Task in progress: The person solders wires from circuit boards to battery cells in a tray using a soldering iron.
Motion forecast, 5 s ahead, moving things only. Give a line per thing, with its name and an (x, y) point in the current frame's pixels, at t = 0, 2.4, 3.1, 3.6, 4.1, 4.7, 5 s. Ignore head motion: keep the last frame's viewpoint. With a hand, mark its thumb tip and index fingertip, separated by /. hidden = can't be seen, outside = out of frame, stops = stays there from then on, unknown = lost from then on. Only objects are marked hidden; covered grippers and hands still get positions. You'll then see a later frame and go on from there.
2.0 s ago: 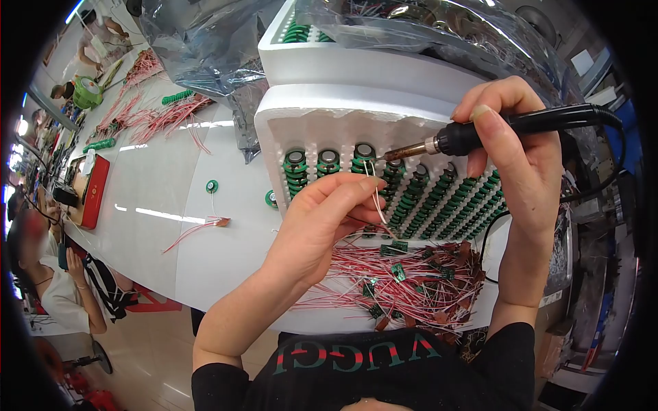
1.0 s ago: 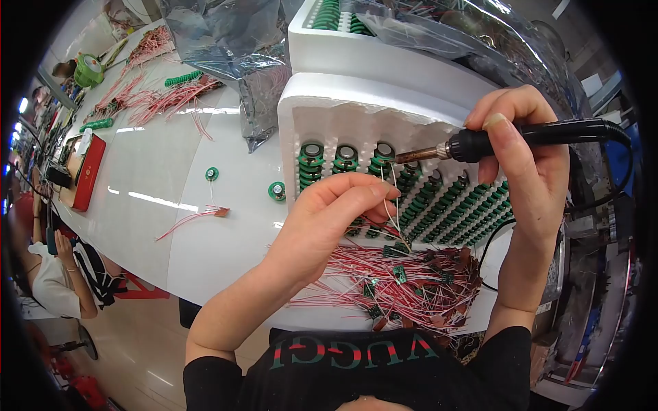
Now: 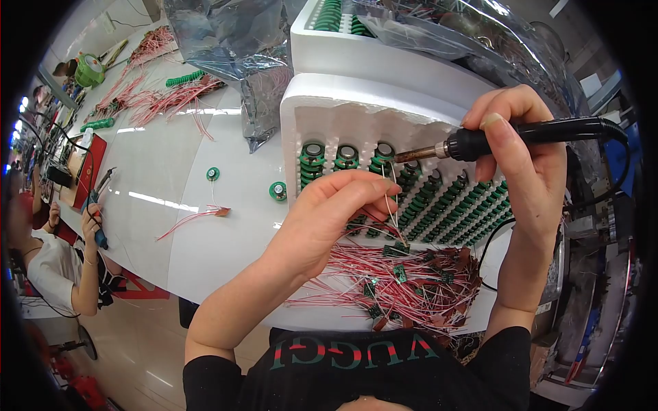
black soldering iron: hidden hidden (508, 144) (553, 196) (556, 183) (543, 174) (548, 184)
small circuit board with red and white wires: (401, 238) (400, 239) (402, 240) (423, 241) (431, 229) (244, 335) (246, 299)
round green battery cell: (385, 151) (385, 151) (385, 151) (388, 153) (333, 199) (265, 257) (258, 229)
left hand: (381, 185)/(394, 191) (387, 180)/(399, 190) (387, 181)/(398, 188) (396, 188)/(391, 179) (408, 185)/(400, 175) (246, 276)/(254, 281) (234, 244)/(241, 251)

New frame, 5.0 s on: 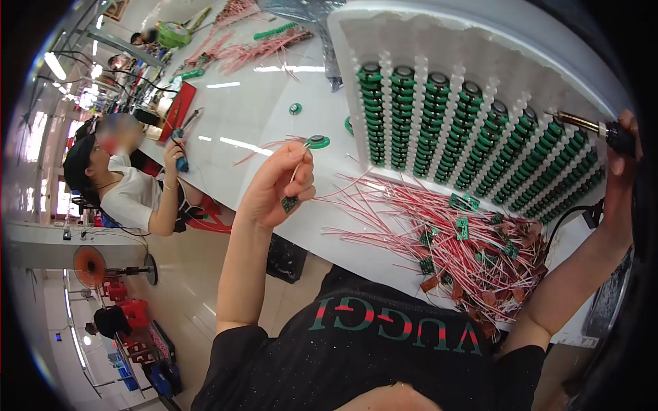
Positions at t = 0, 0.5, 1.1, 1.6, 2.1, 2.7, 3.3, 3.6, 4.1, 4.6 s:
black soldering iron: (619, 137) (616, 135) (617, 135) (602, 131) (605, 132) (606, 125) (589, 125) (583, 119) (594, 124) hidden
small circuit board with red and white wires: (290, 203) (260, 170) (289, 141) (286, 148) (290, 148) (275, 144) stops
round green battery cell: (318, 142) (279, 130) (296, 110) (291, 109) stops
small circuit board with red and white wires: (427, 265) (427, 265) (427, 265) (427, 265) (427, 265) (427, 265) (427, 265) (373, 261) (249, 187) (271, 223)
left hand: (291, 151)/(297, 158) (269, 136)/(276, 140) (293, 114)/(296, 120) (328, 206)/(334, 194) (309, 170)/(310, 162) (280, 194)/(290, 184) (365, 272)/(376, 253) (357, 274)/(359, 257) (239, 193)/(253, 186) (230, 216)/(239, 195)

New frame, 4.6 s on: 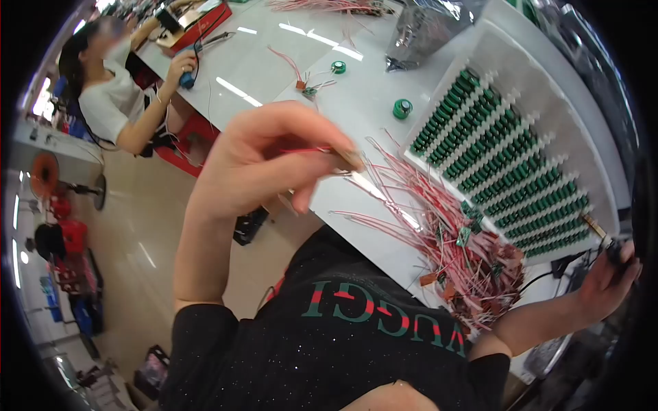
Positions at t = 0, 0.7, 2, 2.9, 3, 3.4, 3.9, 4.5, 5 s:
black soldering iron: (615, 253) (419, 221) (452, 147) (411, 137) (404, 135) (399, 98) (404, 58) (368, 90) (362, 105)
small circuit board with red and white wires: (347, 159) (420, 219) (472, 139) (440, 133) (436, 133) (449, 90) (441, 46) (404, 80) (402, 97)
left hand: (318, 129)/(332, 112) (368, 222)/(377, 204) (325, 146)/(331, 141) (325, 145)/(331, 137) (318, 138)/(325, 130) (304, 129)/(310, 117) (312, 133)/(316, 123) (313, 137)/(317, 127) (314, 137)/(315, 131)

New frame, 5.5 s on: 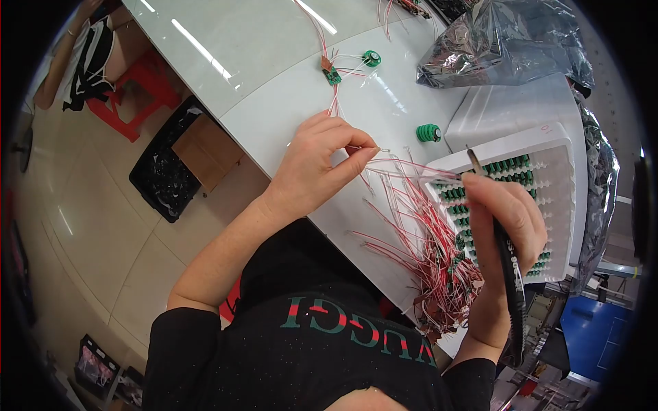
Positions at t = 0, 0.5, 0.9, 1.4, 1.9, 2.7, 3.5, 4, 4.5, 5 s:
black soldering iron: (498, 221) (562, 303) (555, 325) (543, 342) (544, 343) (520, 336) (515, 320) (510, 324) (504, 322) (524, 327)
small circuit board with red and white wires: (332, 75) (331, 75) (325, 56) stops
small circuit board with red and white wires: (465, 180) (571, 297) (564, 330) (548, 346) (548, 331) (517, 312) (511, 293) (512, 290) (499, 297) (497, 328)
left hand: (366, 155)/(365, 151) (349, 158)/(349, 153) (389, 183)/(406, 160) (428, 263)/(442, 252) outside/(550, 393) (503, 309)/(514, 307) (501, 290)/(509, 279) (508, 281)/(505, 277) (511, 268)/(508, 267) (501, 304)/(498, 298)
right hand: (476, 196)/(477, 184) (568, 311)/(578, 305) (559, 342)/(567, 338) (543, 352)/(550, 352) (543, 341)/(550, 334) (515, 317)/(529, 314) (508, 302)/(519, 295) (505, 307)/(521, 299) (495, 310)/(510, 303) (517, 312)/(526, 304)

